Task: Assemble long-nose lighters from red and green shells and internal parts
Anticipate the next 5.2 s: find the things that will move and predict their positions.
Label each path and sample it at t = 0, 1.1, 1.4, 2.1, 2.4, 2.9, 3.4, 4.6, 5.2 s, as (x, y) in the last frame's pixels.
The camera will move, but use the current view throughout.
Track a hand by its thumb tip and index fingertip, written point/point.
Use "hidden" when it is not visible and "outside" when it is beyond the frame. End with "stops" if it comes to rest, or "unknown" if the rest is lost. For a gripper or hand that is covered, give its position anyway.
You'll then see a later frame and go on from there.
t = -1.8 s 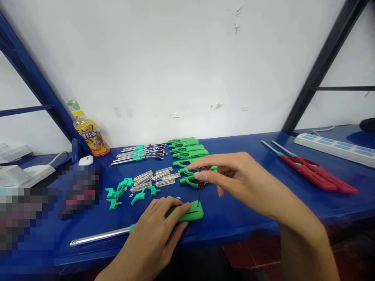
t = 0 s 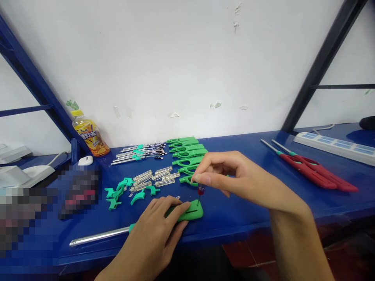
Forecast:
small screwdriver with red and clear handle: (200, 190) (200, 189) (203, 189) (203, 188) (200, 187) (202, 188) (204, 186) (207, 193) (206, 198)
left hand: (181, 218)/(194, 202) (181, 219)/(193, 204) (181, 219)/(193, 203) (181, 218)/(192, 204) (181, 219)/(193, 204) (180, 218)/(192, 204) (182, 219)/(194, 203) (182, 219)/(193, 205) (182, 218)/(183, 220)
right hand: (192, 183)/(197, 186) (195, 181)/(199, 182) (197, 184)/(199, 175) (192, 185)/(198, 180) (195, 174)/(202, 179) (191, 185)/(203, 180) (187, 167)/(223, 172) (215, 197)/(221, 193) (211, 210)/(209, 199)

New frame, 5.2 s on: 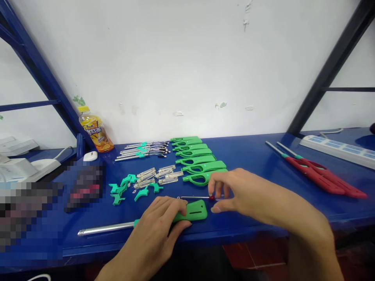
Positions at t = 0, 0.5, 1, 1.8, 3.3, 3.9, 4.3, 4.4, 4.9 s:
assembled green long-nose lighter: (148, 220) (139, 224) (139, 169) (103, 170) (117, 161) (125, 165) (131, 164) stops
left hand: (185, 217)/(187, 219) (179, 223)/(183, 227) unknown
right hand: (214, 210)/(213, 199) (197, 228)/(195, 208) (190, 187)/(199, 183) (130, 192)/(126, 198) (141, 198)/(143, 199) (141, 191)/(145, 187) (142, 191)/(143, 179) (138, 197)/(140, 176) (140, 208)/(137, 173)

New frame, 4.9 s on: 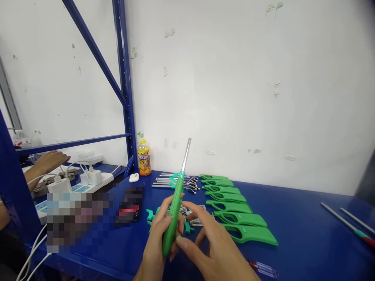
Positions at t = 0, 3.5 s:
assembled green long-nose lighter: (177, 195) (327, 238)
right hand: (181, 243)/(180, 204) (283, 206)/(271, 206)

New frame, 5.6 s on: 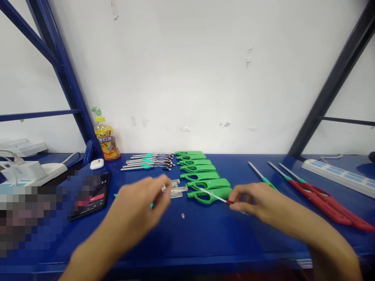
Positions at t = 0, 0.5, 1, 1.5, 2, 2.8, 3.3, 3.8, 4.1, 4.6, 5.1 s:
small screwdriver with red and clear handle: (226, 202) (250, 192) (243, 187) (235, 182) stops
green lighter shell cover half: (211, 195) (211, 195) (210, 196) (210, 198) (212, 196) (212, 196) (212, 201) (211, 202) (211, 201) (209, 199) (189, 235)
green lighter shell base half: hidden hidden hidden hidden (211, 202) (211, 202) (211, 204) (211, 205) (210, 205) (208, 202) (188, 242)
left hand: (164, 192)/(165, 195) (149, 169)/(149, 163) (150, 172)/(151, 165) (150, 170)/(151, 163) (153, 167)/(153, 160) (154, 159)/(154, 155) (157, 162)/(156, 156) (157, 163)/(157, 157) stops
right hand: (232, 205)/(230, 208) (250, 188)/(248, 187) (223, 201)/(219, 194) (222, 204)/(221, 197) (224, 201)/(222, 196) (224, 204)/(222, 199) (225, 211)/(222, 200) (225, 213)/(223, 204) (226, 214)/(223, 205) (224, 212)/(222, 204) (212, 250)/(204, 230)

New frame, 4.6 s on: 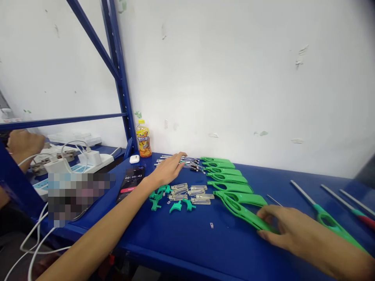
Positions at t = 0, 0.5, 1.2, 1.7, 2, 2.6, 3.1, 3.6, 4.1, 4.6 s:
green lighter shell cover half: (244, 212) (223, 245) (253, 222) (233, 213) stops
green lighter shell base half: (242, 216) (222, 252) (219, 246) stops
metal nozzle tube with teal collar and wires: hidden hidden (179, 163) (173, 222) (176, 220) (176, 215) (181, 214) (184, 220) (184, 225) (182, 236)
left hand: (187, 167)/(187, 159) (187, 167)/(188, 159) (191, 163)/(192, 161) (164, 220)/(171, 214) (176, 217)/(176, 223) (174, 216)/(179, 212) (174, 219)/(187, 208) (177, 222)/(184, 216) (178, 226)/(188, 225) (177, 235)/(190, 237)
right hand: (260, 232)/(256, 222) (247, 270)/(235, 245) (269, 238)/(257, 215) (274, 251)/(255, 216) (236, 255)/(226, 223) (217, 251)/(214, 249) (225, 263)/(220, 242) (224, 242)/(227, 249) (227, 245)/(230, 253) (229, 251)/(230, 255)

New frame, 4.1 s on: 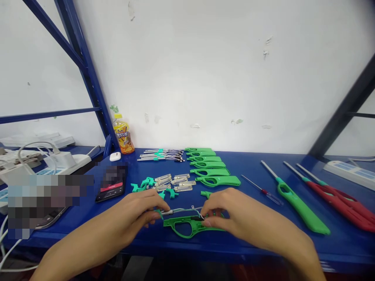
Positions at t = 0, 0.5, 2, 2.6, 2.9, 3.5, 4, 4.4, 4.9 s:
metal nozzle tube with teal collar and wires: (164, 212) (163, 222) (164, 221) stops
left hand: (158, 215)/(169, 212) (159, 223)/(171, 222) (164, 217)/(170, 224) (163, 219)/(169, 227) (164, 221)/(166, 227) (162, 221)/(165, 223) (164, 218)/(167, 227) (162, 216)/(168, 225) (165, 216)/(169, 223)

